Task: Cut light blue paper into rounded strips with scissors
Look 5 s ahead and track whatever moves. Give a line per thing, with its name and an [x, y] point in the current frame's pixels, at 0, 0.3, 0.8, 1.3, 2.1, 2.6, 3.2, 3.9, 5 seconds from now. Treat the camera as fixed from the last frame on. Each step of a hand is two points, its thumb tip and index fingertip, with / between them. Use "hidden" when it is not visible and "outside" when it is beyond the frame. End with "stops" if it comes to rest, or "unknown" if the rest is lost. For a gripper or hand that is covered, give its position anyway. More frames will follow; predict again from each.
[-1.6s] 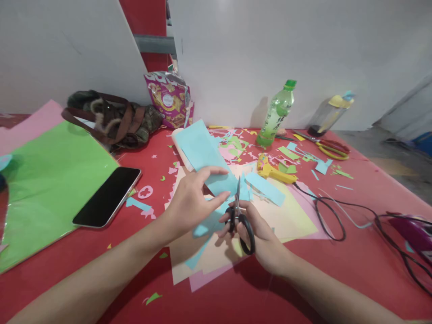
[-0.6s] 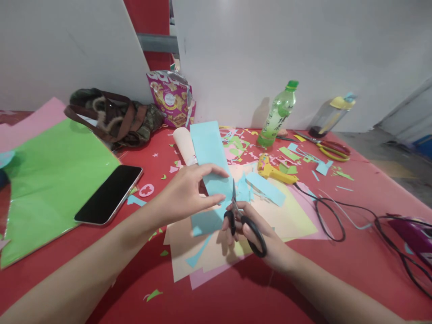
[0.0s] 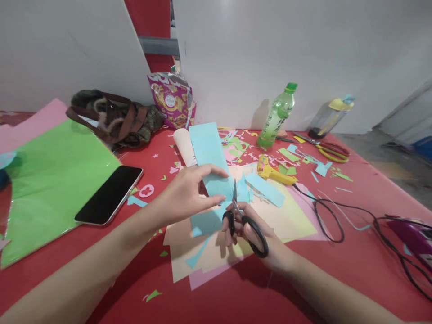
light blue paper strip: [211, 162] [210, 162] [211, 161] [211, 161] [211, 163] [210, 164] [214, 169] [216, 173] [216, 173]
left hand: [223, 196]/[225, 179] [223, 196]/[225, 177] [222, 195]/[224, 171] [220, 195]/[224, 171] [218, 195]/[223, 170] [218, 195]/[222, 167] [223, 201]/[227, 170] [224, 205]/[228, 172] [227, 203]/[229, 171]

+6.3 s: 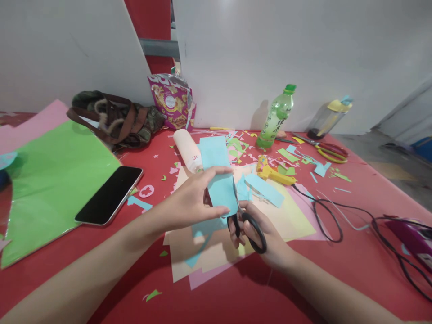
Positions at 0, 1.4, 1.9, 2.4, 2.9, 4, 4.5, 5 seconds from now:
light blue paper strip: [219, 176] [217, 177] [217, 177] [221, 182] [221, 187] stops
left hand: [228, 208]/[232, 173] [226, 208]/[229, 171] [225, 208]/[227, 167] [228, 216]/[233, 171] [231, 221]/[233, 170] stops

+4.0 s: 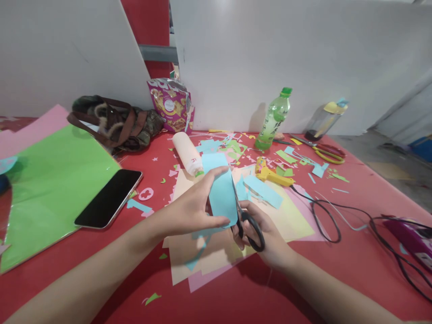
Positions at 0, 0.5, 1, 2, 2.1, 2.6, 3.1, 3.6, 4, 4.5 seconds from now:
black-handled scissors: [241, 214] [241, 214] [240, 214] [239, 214] [238, 213] [251, 207] [252, 207] [251, 206] [247, 208] [240, 220]
light blue paper strip: [221, 189] [221, 189] [220, 189] [217, 185] [213, 178] [223, 191] [231, 203] [232, 207] [227, 209] [211, 187]
left hand: [231, 219]/[228, 169] [230, 219]/[229, 168] [230, 220]/[230, 169] [229, 213]/[224, 165] [227, 205]/[218, 160] [232, 221]/[231, 173] [240, 237]/[240, 188] [232, 192]/[226, 185] [232, 197]/[228, 203] [216, 177]/[210, 186]
right hand: [244, 220]/[236, 212] [244, 221]/[236, 213] [242, 221]/[236, 213] [247, 220]/[233, 213] [246, 219]/[233, 213] [236, 211]/[247, 199] [238, 210]/[250, 198] [236, 213]/[248, 199] [233, 216]/[245, 201] [239, 226]/[234, 215]

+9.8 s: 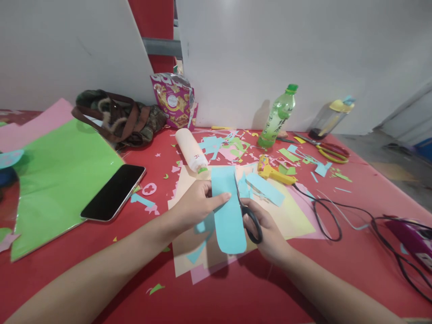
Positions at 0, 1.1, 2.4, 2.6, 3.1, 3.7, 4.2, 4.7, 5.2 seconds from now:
black-handled scissors: [244, 211] [245, 211] [259, 203] [256, 205] [258, 205] [239, 216] [235, 217] stops
light blue paper strip: [227, 209] [230, 213] [222, 226] [224, 232] [228, 224] [204, 184] [207, 193] [212, 199] [213, 200]
left hand: [232, 194]/[230, 201] [235, 199]/[234, 204] [231, 215]/[225, 220] [232, 220]/[223, 224] [235, 199]/[233, 212] [206, 173]/[202, 183] [210, 183]/[214, 173] [215, 188]/[218, 177] [215, 189]/[218, 179]
right hand: [242, 213]/[233, 207] [243, 211]/[236, 206] [238, 212]/[251, 197] [238, 211]/[250, 197] [240, 208]/[254, 198] [239, 224]/[233, 212] [236, 222]/[230, 220] [238, 223]/[229, 220] [241, 224]/[229, 221]

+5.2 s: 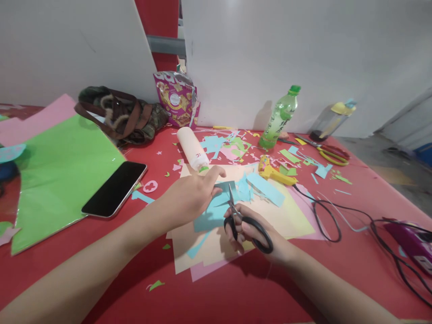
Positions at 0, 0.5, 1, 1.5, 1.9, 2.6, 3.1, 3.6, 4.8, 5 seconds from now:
light blue paper strip: [215, 198] [215, 197] [212, 196] [208, 198] [206, 199] [201, 200] [200, 201] [202, 208] [203, 212] [203, 212]
left hand: [217, 187]/[220, 177] [217, 186]/[221, 173] [216, 187]/[221, 171] [216, 186]/[219, 169] [216, 187]/[220, 171] [216, 187]/[218, 172] [217, 186]/[219, 173] [220, 195]/[223, 178] [225, 201]/[228, 186] [224, 202]/[228, 187]
right hand: [243, 223]/[230, 220] [243, 223]/[231, 219] [240, 224]/[231, 220] [239, 228]/[229, 220] [238, 230]/[230, 222] [234, 233]/[229, 223] [236, 232]/[229, 222] [240, 229]/[230, 221] stops

